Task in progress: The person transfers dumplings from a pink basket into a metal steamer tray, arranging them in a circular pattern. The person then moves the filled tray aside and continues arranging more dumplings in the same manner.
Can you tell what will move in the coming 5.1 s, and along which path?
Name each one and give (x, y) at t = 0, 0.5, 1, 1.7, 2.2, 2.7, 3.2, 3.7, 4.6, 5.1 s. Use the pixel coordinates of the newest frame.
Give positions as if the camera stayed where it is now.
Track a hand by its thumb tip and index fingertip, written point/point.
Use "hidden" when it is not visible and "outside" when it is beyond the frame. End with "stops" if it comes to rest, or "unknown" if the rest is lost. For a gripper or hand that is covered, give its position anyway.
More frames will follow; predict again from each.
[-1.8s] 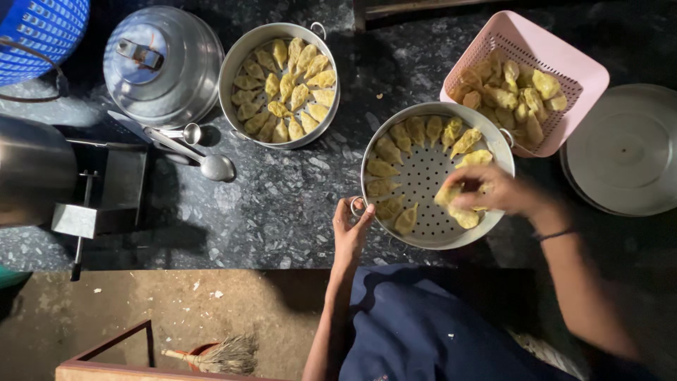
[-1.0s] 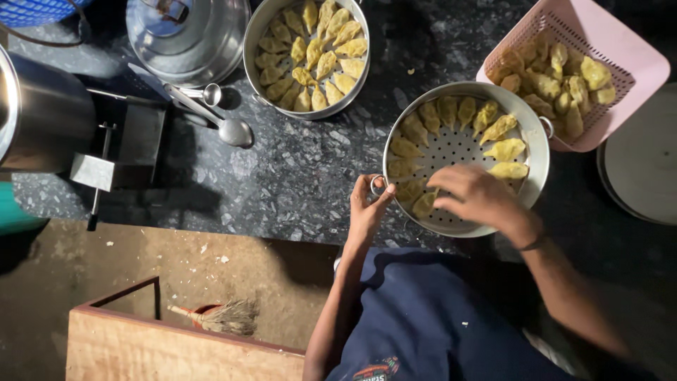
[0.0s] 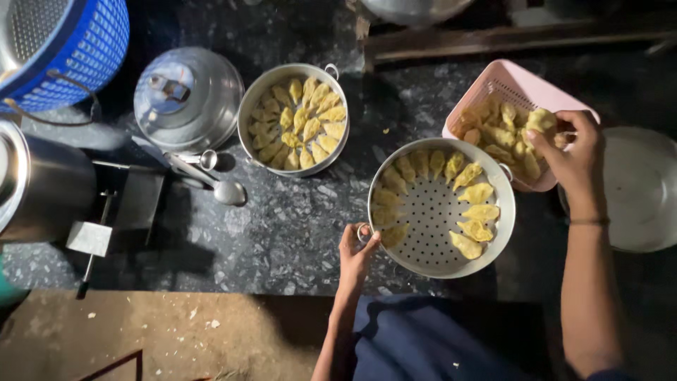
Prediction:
yellow dumpling: (394, 235) (394, 235) (391, 234) (506, 121) hidden hidden hidden hidden hidden hidden
yellow dumpling: (385, 216) (385, 216) (385, 216) (385, 216) (385, 213) (398, 223) (497, 98) hidden hidden hidden
yellow dumpling: (385, 197) (385, 197) (385, 197) (385, 197) (385, 197) (385, 197) (385, 197) (379, 191) (505, 92) hidden
right hand: (528, 130)/(549, 121) (473, 154)/(476, 146) (402, 239)/(392, 232) (511, 123)/(519, 109) (400, 223)/(386, 215) (399, 234)/(396, 215) (490, 108)/(502, 88) (391, 202)/(388, 187) (496, 95)/(510, 87) (397, 189)/(398, 171)

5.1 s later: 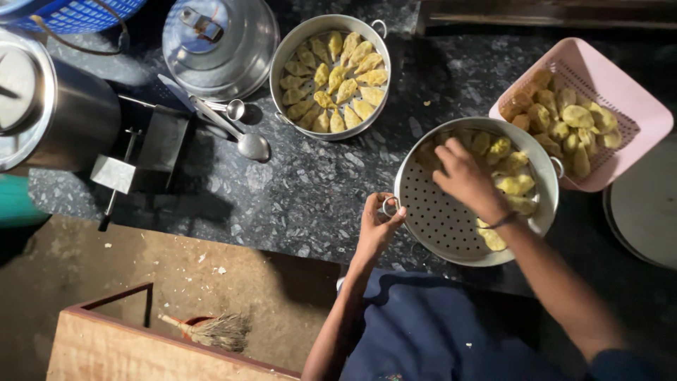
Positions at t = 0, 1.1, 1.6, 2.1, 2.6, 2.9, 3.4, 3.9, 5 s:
yellow dumpling: (427, 156) (538, 113) hidden hidden hidden hidden hidden hidden hidden
yellow dumpling: (446, 147) (446, 147) (443, 148) (432, 162) (425, 216) (449, 201) (595, 101) hidden hidden
yellow dumpling: (463, 138) (463, 138) (463, 138) (463, 138) (463, 138) (463, 138) (463, 138) (474, 142) (597, 126)
right hand: (434, 173)/(440, 154) (533, 106)/(542, 99) (449, 161)/(455, 144) (437, 170)/(439, 163) (440, 213)/(427, 204) (442, 211)/(445, 197) (599, 89)/(611, 82) (468, 150)/(477, 131) (589, 130)/(596, 126)

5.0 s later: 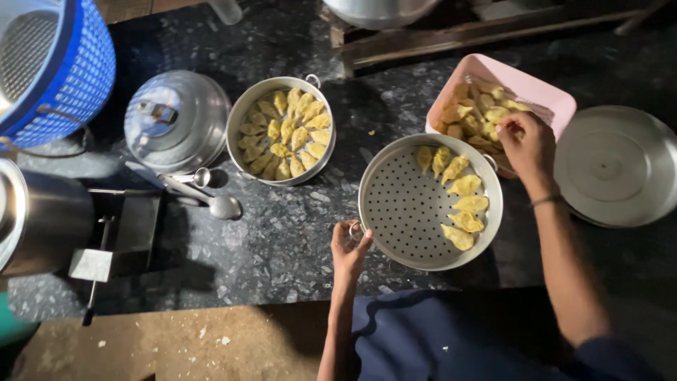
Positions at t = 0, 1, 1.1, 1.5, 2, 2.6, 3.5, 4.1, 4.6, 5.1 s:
yellow dumpling: (424, 159) (407, 174) (436, 150) (482, 125) hidden hidden hidden hidden hidden hidden
yellow dumpling: (441, 160) (441, 160) (441, 160) (441, 160) (441, 160) (441, 160) (406, 182) (397, 189) (474, 147) (535, 131)
right hand: (499, 129)/(504, 125) (408, 182)/(410, 172) (443, 161)/(442, 149) (482, 125)/(486, 112) (426, 166)/(434, 143) (430, 167)/(439, 144) (408, 192)/(411, 178) (401, 199)/(399, 184) (479, 160)/(476, 150) (541, 136)/(535, 127)

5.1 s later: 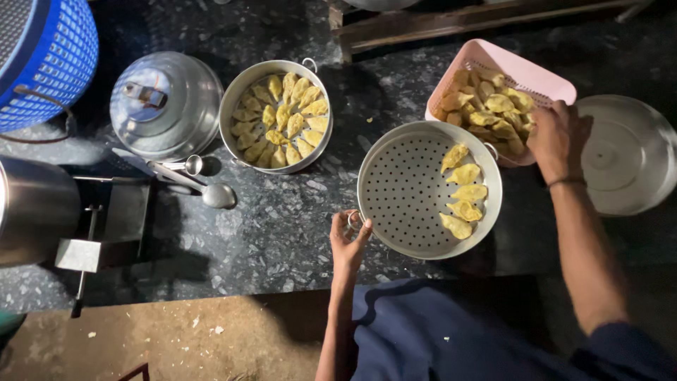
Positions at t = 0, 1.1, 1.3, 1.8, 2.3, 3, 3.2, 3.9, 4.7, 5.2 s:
yellow dumpling: (455, 157) (447, 163) (469, 129) hidden hidden hidden hidden hidden hidden hidden
yellow dumpling: (464, 175) (464, 175) (464, 175) (464, 175) (456, 180) (487, 130) (533, 91) hidden hidden hidden
yellow dumpling: (470, 194) (470, 194) (470, 194) (470, 194) (470, 194) (470, 194) (470, 194) (461, 198) (464, 188) (491, 111)
right hand: (540, 124)/(535, 115) (453, 167)/(442, 160) (461, 144)/(464, 127) (470, 144)/(473, 135) (458, 189)/(454, 169) (485, 136)/(487, 127) (522, 97)/(536, 89) (467, 206)/(461, 193) (465, 194)/(463, 183) (491, 110)/(493, 102)

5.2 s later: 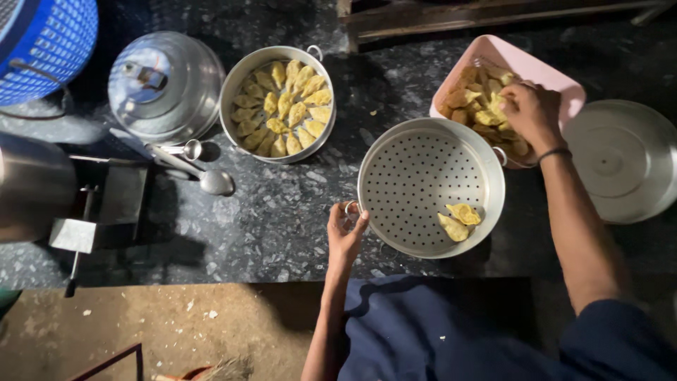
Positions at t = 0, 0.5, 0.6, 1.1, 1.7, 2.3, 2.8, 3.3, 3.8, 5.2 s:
metal steamer tray full of dumplings: (277, 104) (277, 104) (277, 104) (277, 104) (277, 104) (277, 104) (277, 104) (277, 104) (277, 104) (286, 87)
yellow dumpling: (463, 214) (455, 206) (455, 206) (466, 209) (512, 88) hidden hidden hidden hidden hidden
yellow dumpling: (454, 228) (454, 228) (454, 228) (454, 228) (454, 228) (442, 218) (437, 228) (523, 106) hidden hidden
yellow dumpling: (285, 104) (285, 104) (285, 104) (285, 104) (285, 104) (285, 104) (285, 104) (285, 104) (285, 104) (288, 90)
left hand: (366, 212)/(356, 208) (367, 210)/(357, 206) (368, 210)/(357, 207) (366, 210)/(356, 207) (365, 207)/(355, 205) (366, 210)/(356, 207) (363, 211)/(355, 207) (363, 220)/(353, 210) (315, 213)/(306, 213) (197, 143)/(209, 147)
right hand: (500, 102)/(503, 94) (455, 213)/(455, 198) (453, 216)/(453, 200) (463, 214)/(467, 207) (510, 87)/(517, 73) (439, 231)/(445, 211) (435, 235)/(442, 228) (518, 98)/(522, 95) (435, 123)/(438, 111) (376, 33)/(377, 47)

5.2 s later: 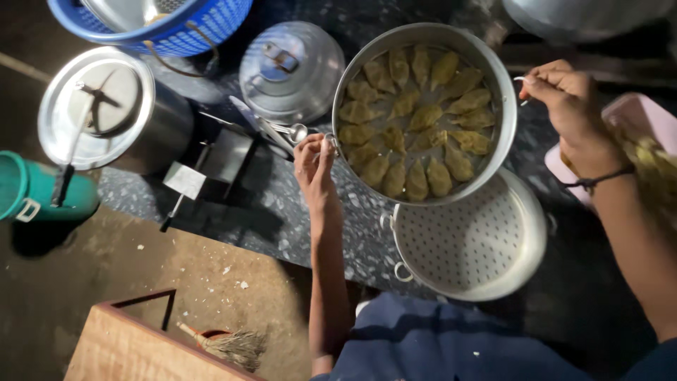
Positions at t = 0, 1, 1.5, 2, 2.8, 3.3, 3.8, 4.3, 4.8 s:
metal steamer tray full of dumplings: (424, 114) (476, 241) stops
yellow dumpling: (394, 139) (447, 256) (445, 257) (443, 250) (650, 155) hidden hidden hidden hidden
yellow dumpling: (425, 117) (479, 242) (478, 243) (480, 239) (483, 232) (483, 232) (478, 240) (491, 233) (584, 211)
left hand: (326, 143)/(333, 149) (385, 248)/(389, 255) (382, 247)/(386, 248) (376, 246)/(382, 238) (378, 239)/(383, 236) (407, 246)/(388, 223) (452, 238)/(471, 205) (467, 231)/(483, 206) (462, 229)/(470, 215)
right hand: (532, 84)/(526, 97) (573, 228)/(569, 240) (580, 238)/(584, 241) (450, 258)/(442, 238) (621, 150)/(634, 149) (487, 229)/(491, 209) (494, 244)/(491, 235) (505, 243)/(491, 220) (594, 210)/(587, 197)

